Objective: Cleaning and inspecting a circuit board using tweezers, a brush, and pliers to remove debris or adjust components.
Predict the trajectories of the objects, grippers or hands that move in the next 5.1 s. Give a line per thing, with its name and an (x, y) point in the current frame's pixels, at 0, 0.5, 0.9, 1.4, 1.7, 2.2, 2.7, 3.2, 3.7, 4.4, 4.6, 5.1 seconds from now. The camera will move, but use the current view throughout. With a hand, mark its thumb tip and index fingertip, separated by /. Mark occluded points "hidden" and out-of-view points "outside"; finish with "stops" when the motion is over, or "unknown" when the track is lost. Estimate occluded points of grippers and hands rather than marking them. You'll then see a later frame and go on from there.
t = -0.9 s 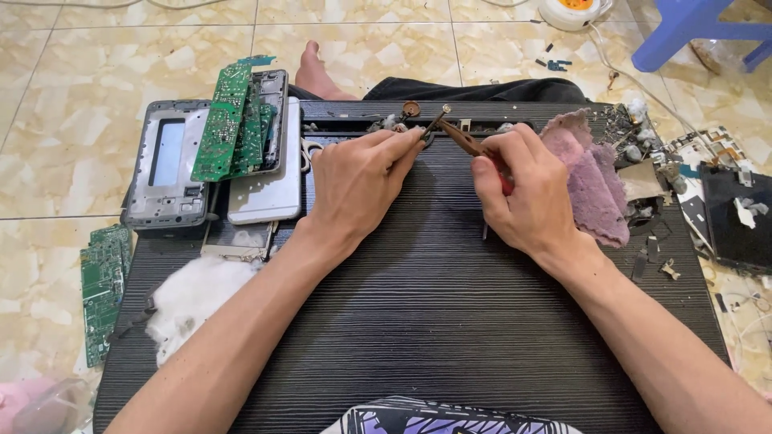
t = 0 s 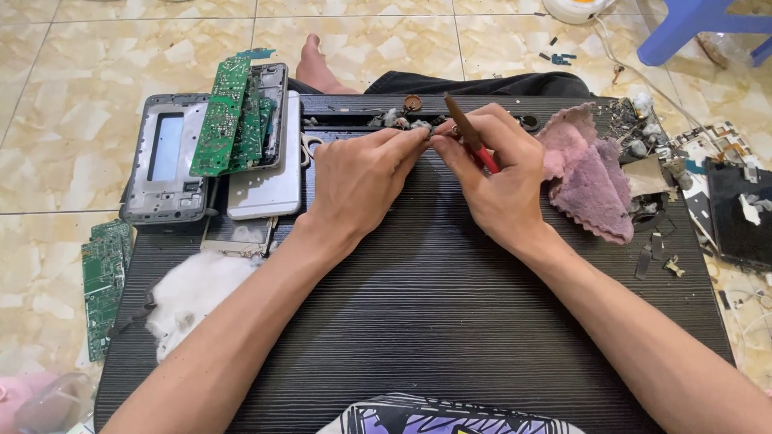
rusty pliers with red handles: (474, 141) (472, 143) (473, 145) (473, 144) (472, 144) (477, 136) (513, 136) (477, 143) (507, 126) (541, 136) stops
small green circuit board: (431, 135) (431, 136) (433, 137) (432, 137) (434, 139) (428, 132) (423, 134) (424, 135) (421, 133) (412, 139) stops
right hand: (431, 135)/(437, 129) (430, 136)/(432, 131) (433, 138)/(434, 130) (435, 139)/(437, 131) (443, 154)/(458, 137) (473, 150)/(468, 114) (504, 148)/(506, 115) (475, 154)/(476, 137) (499, 129)/(513, 123) (439, 136)/(439, 117) (448, 124)/(446, 108) (445, 117)/(442, 117)

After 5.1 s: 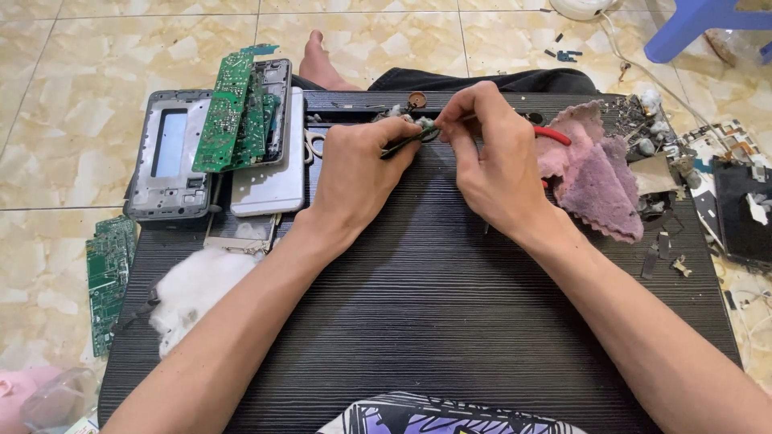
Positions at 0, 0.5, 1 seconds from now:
left hand: (415, 143)/(425, 129) (412, 138)/(421, 123) (411, 140)/(411, 118)
right hand: (447, 116)/(444, 115) (449, 119)/(446, 133) (442, 129)/(430, 127)

